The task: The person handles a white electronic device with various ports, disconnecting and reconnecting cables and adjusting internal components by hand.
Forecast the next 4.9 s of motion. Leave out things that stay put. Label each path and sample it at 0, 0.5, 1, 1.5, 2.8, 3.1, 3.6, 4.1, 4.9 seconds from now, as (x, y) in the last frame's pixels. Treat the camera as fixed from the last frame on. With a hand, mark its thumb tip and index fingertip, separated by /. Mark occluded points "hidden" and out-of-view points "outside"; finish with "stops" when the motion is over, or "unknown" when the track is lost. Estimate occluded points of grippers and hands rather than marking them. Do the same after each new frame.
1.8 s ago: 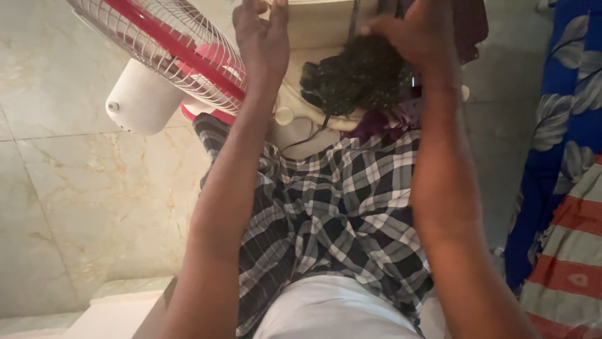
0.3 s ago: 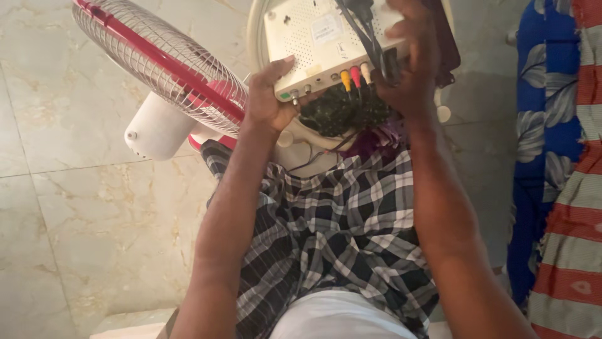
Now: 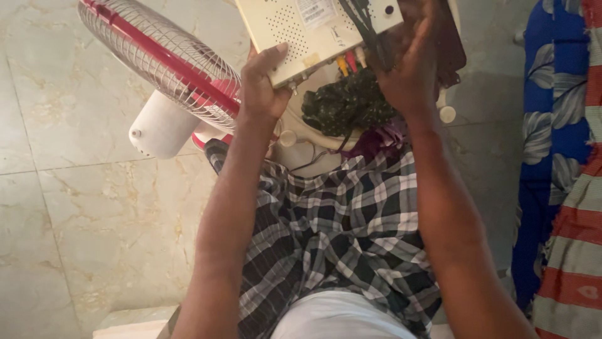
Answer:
white set-top box: (318, 26) (273, 21) (263, 20) (315, 41) (363, 84) (353, 55) (349, 38) (328, 34) (323, 33)
black AV cable with yellow, red and white plugs: (356, 83) (346, 85) (318, 67) (375, 32) (355, 95) (355, 66) (362, 55) (354, 48) (356, 56)
left hand: (279, 50)/(284, 23) (243, 18)/(252, 6) (246, 16)/outside (286, 48)/(284, 11) (301, 83)/(325, 42) (299, 57)/(311, 24) (297, 47)/(308, 29) (270, 31)/(286, 24) (270, 30)/(280, 25)
right hand: (370, 49)/(422, 6) (339, 100)/(332, 103) (346, 141)/(345, 142) (410, 27)/(401, 20) (405, 29)/(400, 40) (400, 30)/(386, 41) (412, 21)/(385, 35) (388, 45)/(380, 28) (372, 52)/(350, 39)

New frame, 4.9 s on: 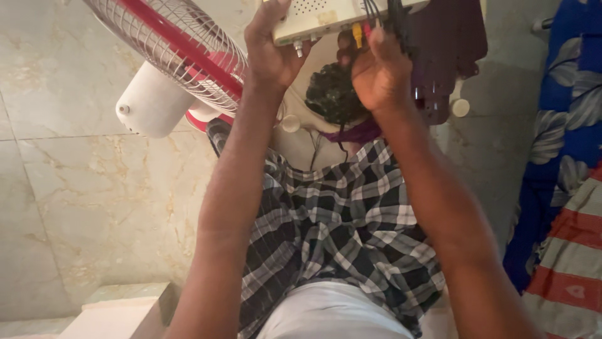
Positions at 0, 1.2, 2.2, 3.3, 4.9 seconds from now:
white set-top box: (337, 11) (295, 19) (303, 20) (315, 26) (361, 58)
black AV cable with yellow, red and white plugs: (367, 40) (343, 39) (369, 25) (354, 33) (371, 66)
left hand: (279, 4)/outside (257, 4)/outside (281, 12)/(277, 10) (302, 28)/(297, 12) (305, 80)/(337, 21)
right hand: (389, 35)/(366, 20) (341, 47)/(335, 26) (386, 54)/(364, 47) (421, 5)/(421, 28) (449, 1)/(451, 9)

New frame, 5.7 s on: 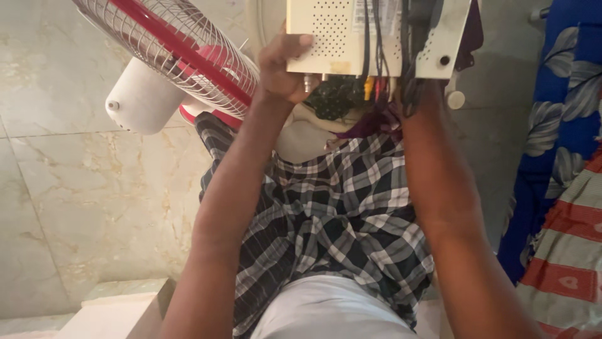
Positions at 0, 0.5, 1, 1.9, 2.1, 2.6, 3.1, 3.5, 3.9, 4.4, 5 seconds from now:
white set-top box: (374, 33) (373, 27) (310, 13) (287, 11) (284, 11) (292, 13) (310, 18) (320, 27) (343, 34) (359, 53) (375, 58)
black AV cable with yellow, red and white plugs: (373, 47) (372, 41) (354, 16) (331, 17) (333, 12) (354, 7) (353, 19) (353, 26) hidden hidden (349, 62)
left hand: (304, 38)/(329, 18) (315, 24)/(329, 7) (276, 4)/outside outside outside outside (307, 20)/outside (315, 41)/(305, 3) (317, 58)/(317, 8) (306, 67)/(320, 21) (297, 53)/(318, 11)
right hand: (397, 16)/(393, 21) (380, 20)/(375, 24) (347, 16)/(344, 21) (337, 29)/(328, 43) (354, 28)/(341, 45) (374, 15)/(373, 22) unknown

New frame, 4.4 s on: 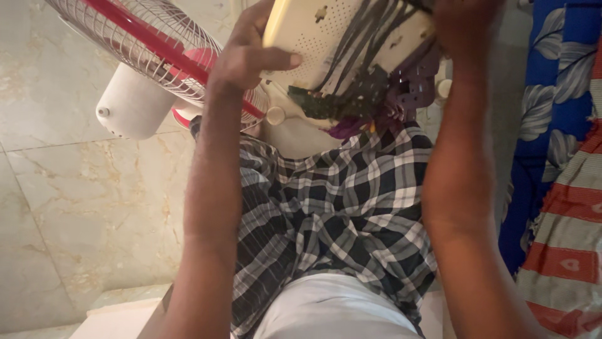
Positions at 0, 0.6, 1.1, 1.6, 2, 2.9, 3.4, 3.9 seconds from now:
white set-top box: (348, 45) (364, 51) (344, 16) (300, 15) (285, 4) (285, 8) outside outside
black AV cable with yellow, red and white plugs: hidden (340, 55) (339, 30) (326, 38) (329, 31) (328, 51) (357, 8) (359, 2)
left hand: (294, 62)/(306, 14) (283, 48)/(303, 3) (265, 5)/(282, 1) outside (280, 14)/outside outside outside outside

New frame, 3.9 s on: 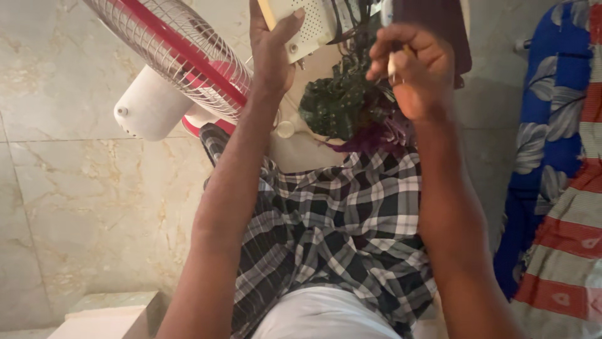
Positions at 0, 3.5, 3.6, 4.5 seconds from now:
white set-top box: (309, 24) (330, 37) (326, 36) (317, 27)
black AV cable with yellow, red and white plugs: (376, 33) hidden (367, 33) (357, 18)
left hand: (298, 18)/outside (326, 43)/(308, 0) (324, 41)/(306, 2) (315, 36)/outside

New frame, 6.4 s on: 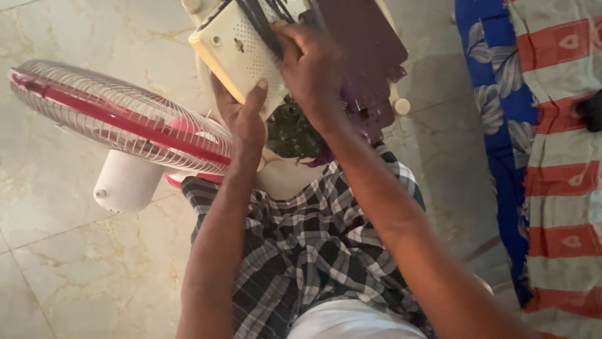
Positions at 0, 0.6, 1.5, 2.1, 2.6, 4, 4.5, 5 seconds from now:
white set-top box: (252, 49) (244, 53) (247, 58) (252, 61) (254, 58) (254, 63) (248, 55) (250, 58)
black AV cable with yellow, red and white plugs: (268, 28) (266, 31) (270, 35) (276, 34) (279, 36) (275, 49) (261, 46) (264, 51)
left hand: (261, 85)/(225, 56) (261, 80)/(228, 52) (263, 80)/(234, 55) (267, 81)/(240, 56) (267, 80)/(239, 55) (251, 75)/(225, 52) (227, 72)/(225, 55) (230, 72)/(235, 59)
right hand: (285, 35)/(282, 24) (273, 52)/(271, 29) (269, 46)/(273, 23) (276, 43)/(275, 20) (279, 41)/(282, 21) (300, 23)/(309, 30) (343, 48)/(335, 47) (353, 24)/(353, 23)

